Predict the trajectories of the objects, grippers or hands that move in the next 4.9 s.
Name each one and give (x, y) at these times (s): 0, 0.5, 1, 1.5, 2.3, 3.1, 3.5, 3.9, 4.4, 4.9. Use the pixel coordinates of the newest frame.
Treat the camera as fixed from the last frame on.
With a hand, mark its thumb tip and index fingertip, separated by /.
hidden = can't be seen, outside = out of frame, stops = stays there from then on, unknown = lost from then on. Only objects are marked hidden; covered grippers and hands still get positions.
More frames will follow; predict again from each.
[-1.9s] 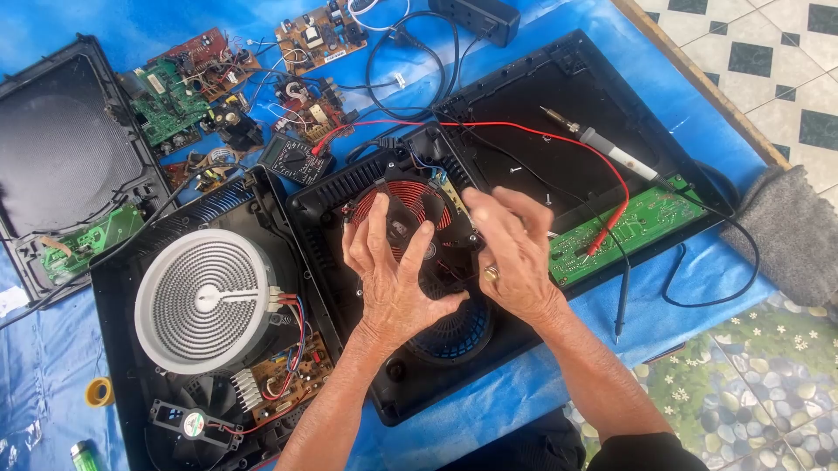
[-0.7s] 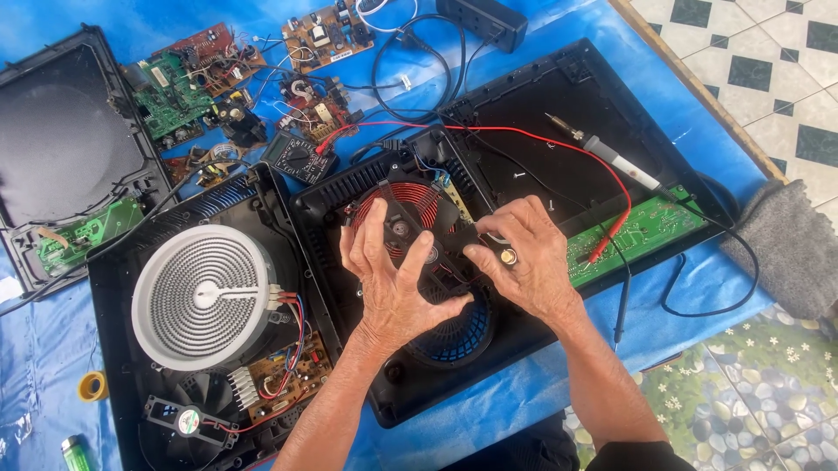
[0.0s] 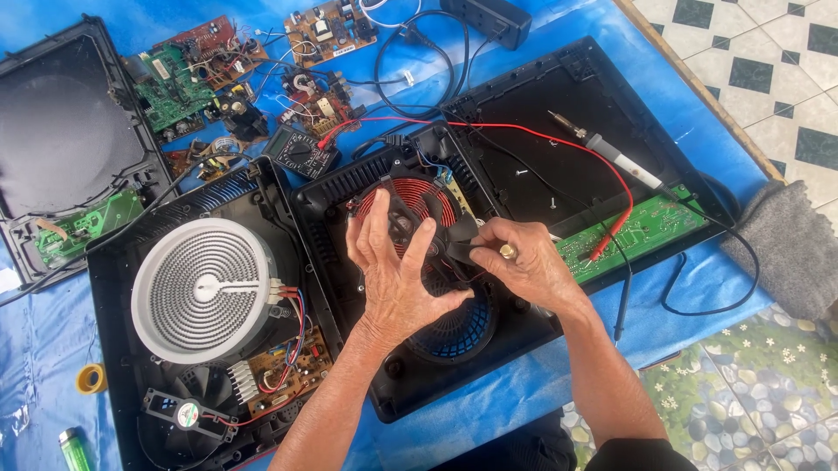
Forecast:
clear tester screwdriver with brass cap: (503, 250) (502, 247) (509, 238) (510, 238) (521, 246) (525, 271) (500, 278) (476, 284) stops
left hand: (477, 287)/(435, 218) (482, 296)/(436, 214) (465, 299)/(444, 208) (465, 298)/(442, 208) (460, 294)/(444, 216) (463, 282)/(438, 217) (464, 281)/(440, 220) (452, 263)/(439, 222) (448, 261)/(438, 222) (443, 264)/(446, 224)
right hand: (470, 249)/(475, 249) (468, 250)/(471, 250) (475, 240)/(478, 245) (473, 239)/(479, 247) (513, 215)/(504, 191) (506, 237)/(495, 226) (467, 250)/(470, 247) (450, 261)/(458, 262) (446, 259)/(458, 261) (447, 260)/(465, 264)

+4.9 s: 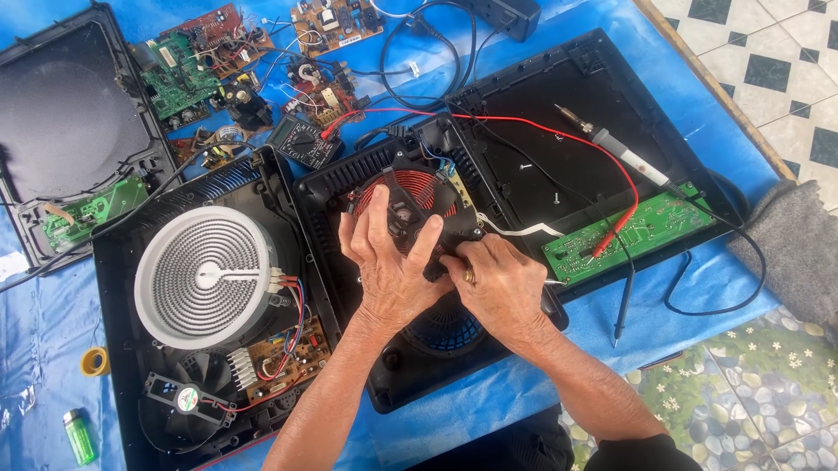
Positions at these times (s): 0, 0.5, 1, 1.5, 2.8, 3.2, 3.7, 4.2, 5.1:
black cooling fan with bracket: (440, 234) (442, 232) (439, 229) (434, 230) (440, 240) (442, 244) (438, 248) (441, 249) (446, 262)
clear tester screwdriver with brass cap: (467, 273) (464, 271) (463, 271) (485, 263) (568, 276) (531, 309) (543, 308) (609, 321) (486, 266)
left hand: (441, 257)/(442, 216) (447, 255)/(444, 210) (454, 259)/(437, 200) (455, 265)/(434, 206) (472, 275)/(446, 231) (469, 272)/(456, 233) (471, 270)/(468, 240) (474, 269)/(468, 244) (478, 270)/(493, 267)
right hand: (445, 252)/(463, 257) (446, 253)/(460, 257) (443, 255)/(456, 254) (464, 246)/(467, 249) (574, 334)/(553, 284) (503, 315)/(514, 317) (527, 327)/(526, 325) (580, 286)/(565, 286) (449, 229)/(455, 213)

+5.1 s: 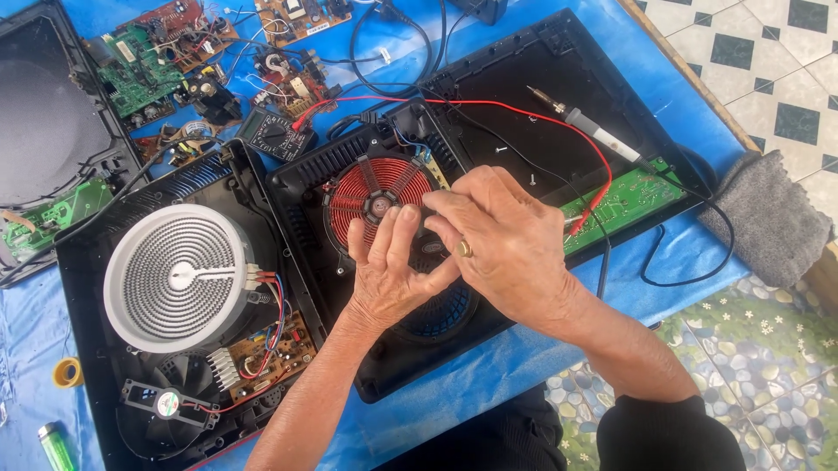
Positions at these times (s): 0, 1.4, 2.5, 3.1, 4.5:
black cooling fan with bracket: (426, 246) (459, 233) (472, 230) (460, 224) (456, 225)
clear tester screwdriver with brass cap: (462, 245) (514, 227) (514, 212) (519, 197) (498, 189)
left hand: (458, 254)/(472, 248) (458, 264)/(447, 236) (459, 217)/(474, 185) (459, 261)/(484, 205) (474, 231)/(502, 223)
right hand: (424, 210)/(429, 193) (478, 195)/(485, 205) (479, 184)/(488, 197) (479, 173)/(483, 186) (461, 171)/(463, 186)

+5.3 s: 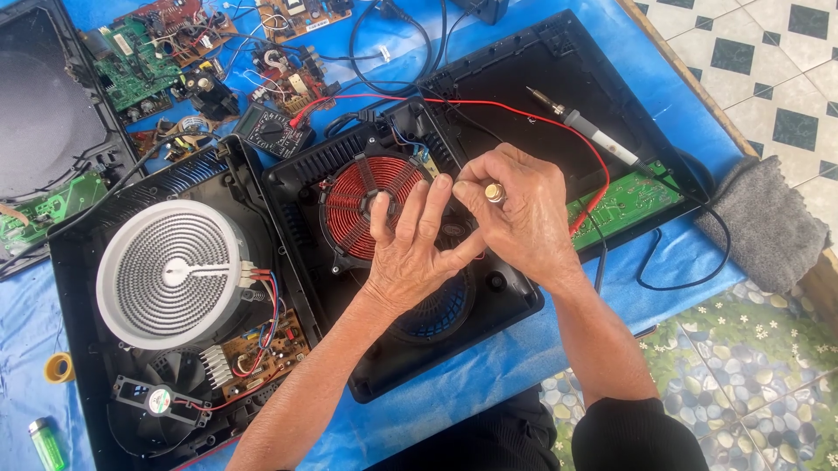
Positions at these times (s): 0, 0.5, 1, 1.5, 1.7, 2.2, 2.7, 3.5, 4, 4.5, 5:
clear tester screwdriver with brass cap: (492, 192) (489, 194) (484, 195) (595, 259) (549, 247) (545, 294) (530, 264) (556, 290) (535, 272) (529, 271) (543, 295)
left hand: (474, 233)/(498, 226) (466, 257)/(492, 227) (468, 231)/(490, 222) (468, 244)/(481, 215) (460, 252)/(480, 212) (450, 254)/(475, 211) (454, 257)/(476, 206) stops
right hand: (455, 176)/(459, 191) (453, 178)/(457, 193) (450, 177)/(451, 191) (579, 238)/(558, 234) (553, 274)/(542, 259) (530, 311)/(530, 297) (516, 270)/(529, 259) (546, 288)/(561, 288) (518, 277)/(537, 274) (517, 279)/(528, 273) (536, 292)/(542, 289)

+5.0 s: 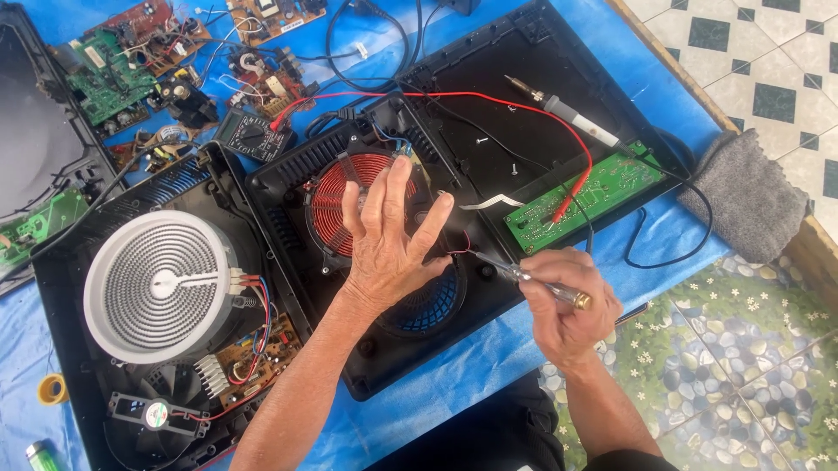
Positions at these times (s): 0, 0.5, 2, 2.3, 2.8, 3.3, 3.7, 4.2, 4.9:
black cooling fan with bracket: (423, 216) (424, 216) (427, 215) (424, 215) (425, 212) (424, 212) (419, 206) (407, 205) (386, 207)
clear tester screwdriver with brass cap: (530, 279) (523, 259) (505, 258) (525, 270) (590, 233) (553, 224) (537, 213) (536, 213) (605, 253)
left hand: (443, 254)/(454, 195) (445, 255)/(458, 199) (448, 262)/(466, 205) (442, 259)/(458, 205) (446, 257)/(458, 200) (446, 251)/(448, 192) (448, 244)/(438, 186) (436, 251)/(422, 184) (414, 266)/(395, 198)
right hand: (522, 276)/(528, 273) (512, 268)/(529, 260) (486, 268)/(504, 257) (516, 264)/(521, 259) (582, 235)/(595, 230) (554, 232)/(546, 233) (538, 230)/(527, 224) (534, 230)/(531, 221) (579, 231)/(586, 225)

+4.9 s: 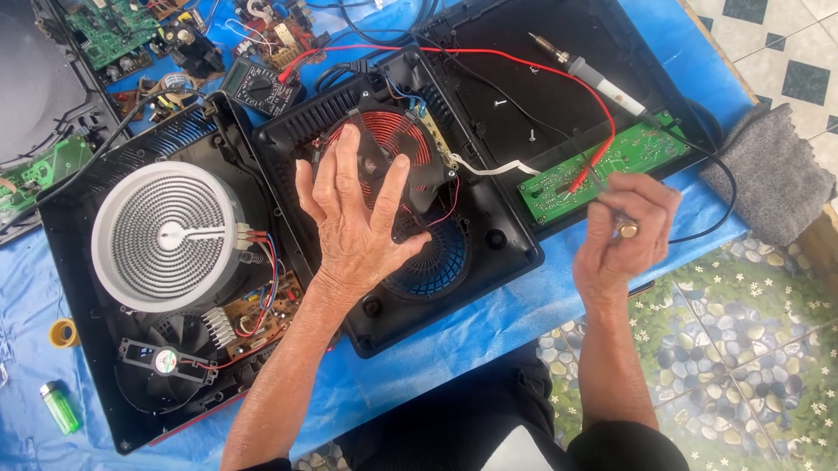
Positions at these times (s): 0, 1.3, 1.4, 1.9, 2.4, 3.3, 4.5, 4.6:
black cooling fan with bracket: (397, 167) (446, 172) (469, 154) (503, 148) (482, 159) (409, 261) (414, 250) (413, 250)
clear tester screwdriver with brass cap: (621, 224) (487, 213) (505, 189) (550, 202) (535, 205) (514, 207) (516, 197) (515, 196)
left hand: (421, 231)/(406, 157) (469, 209)/(472, 177) (464, 237)/(450, 180) (423, 231)/(417, 197) (381, 235)/(387, 218) (337, 275)/(353, 262) (348, 282)/(355, 272) (350, 284)/(358, 268)
right hand: (596, 200)/(603, 195) (464, 198)/(468, 193) (476, 202)/(475, 187) (512, 176)/(508, 174) (496, 180)/(484, 183) (431, 266)/(430, 247) (436, 250)/(436, 236) (434, 249)/(433, 235)

